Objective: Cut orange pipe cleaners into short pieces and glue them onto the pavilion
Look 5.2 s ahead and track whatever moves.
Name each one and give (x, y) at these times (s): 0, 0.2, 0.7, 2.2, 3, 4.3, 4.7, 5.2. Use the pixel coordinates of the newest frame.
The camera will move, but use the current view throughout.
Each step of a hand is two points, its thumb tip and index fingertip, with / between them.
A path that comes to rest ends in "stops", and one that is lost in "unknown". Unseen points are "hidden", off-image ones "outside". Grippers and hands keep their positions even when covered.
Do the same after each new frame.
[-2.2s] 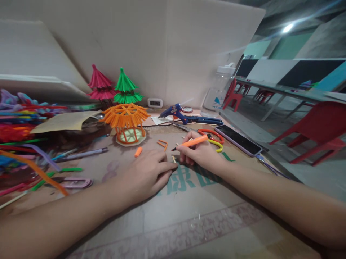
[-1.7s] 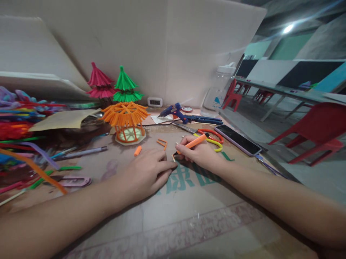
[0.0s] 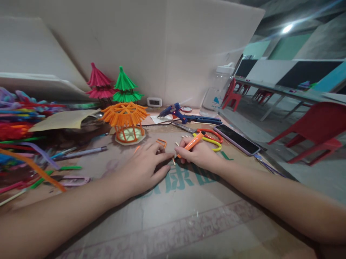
left hand: (170, 165)/(176, 157) (169, 165)/(176, 158) (170, 165)/(176, 159) (169, 164)/(174, 160) (169, 164)/(174, 160) (169, 166)/(174, 169) stops
right hand: (173, 151)/(182, 155) (174, 152)/(181, 157) (174, 152)/(181, 156) (173, 153)/(181, 156) (172, 150)/(181, 154) (171, 147)/(177, 150) (171, 147)/(178, 150) (174, 149)/(175, 149)

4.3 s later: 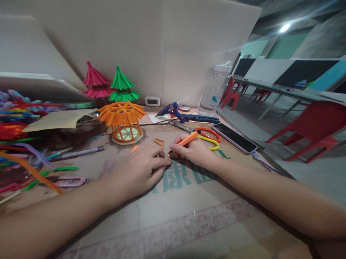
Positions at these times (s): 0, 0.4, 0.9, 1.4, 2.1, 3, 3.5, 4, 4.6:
left hand: (166, 166)/(171, 168) (166, 166)/(171, 169) (163, 165)/(169, 168) (164, 166)/(170, 167) (161, 158)/(168, 155) (160, 159)/(170, 159) (160, 160)/(170, 159) (159, 160)/(168, 160) (159, 160)/(167, 160)
right hand: (168, 146)/(175, 150) (168, 146)/(175, 150) (171, 148)/(172, 149) (171, 150)/(173, 152) (171, 150)/(173, 153) (171, 154)/(173, 157) stops

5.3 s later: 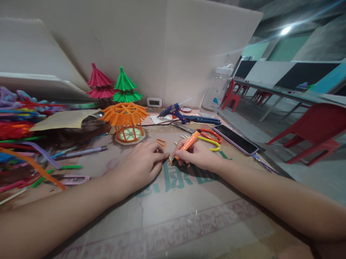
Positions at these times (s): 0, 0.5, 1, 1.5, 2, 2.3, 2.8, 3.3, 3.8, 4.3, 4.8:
left hand: (162, 160)/(170, 160) (161, 160)/(170, 159) (167, 165)/(173, 166) stops

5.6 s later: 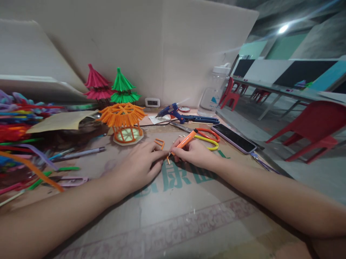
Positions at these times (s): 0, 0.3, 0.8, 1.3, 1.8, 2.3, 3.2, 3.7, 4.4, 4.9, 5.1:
left hand: (161, 160)/(171, 155) (162, 160)/(172, 156) (162, 161)/(171, 157) (162, 161)/(170, 158) (162, 161)/(170, 158) (162, 161)/(168, 159) (162, 161)/(168, 160) (160, 161)/(166, 161) stops
right hand: (171, 151)/(173, 154) (171, 155)/(173, 157) (171, 155)/(173, 159) stops

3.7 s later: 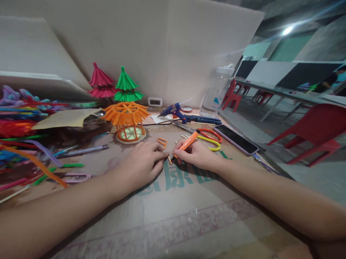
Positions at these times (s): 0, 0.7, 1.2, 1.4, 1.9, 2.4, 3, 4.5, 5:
right hand: (173, 154)/(175, 157) (171, 157)/(174, 159) (172, 155)/(174, 157) (171, 156)/(173, 158) (171, 155)/(173, 157) (171, 156)/(173, 158) (171, 153)/(173, 155) (172, 151)/(174, 154) (175, 144)/(179, 145)

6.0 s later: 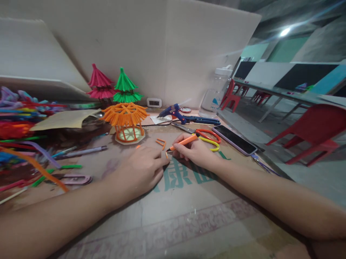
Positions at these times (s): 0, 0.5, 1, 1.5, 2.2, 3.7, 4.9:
left hand: (162, 166)/(167, 165) (163, 166)/(168, 166) (162, 166)/(167, 166) (162, 166)/(167, 166) (162, 166)/(166, 166) (161, 166)/(165, 167) (163, 160)/(168, 156)

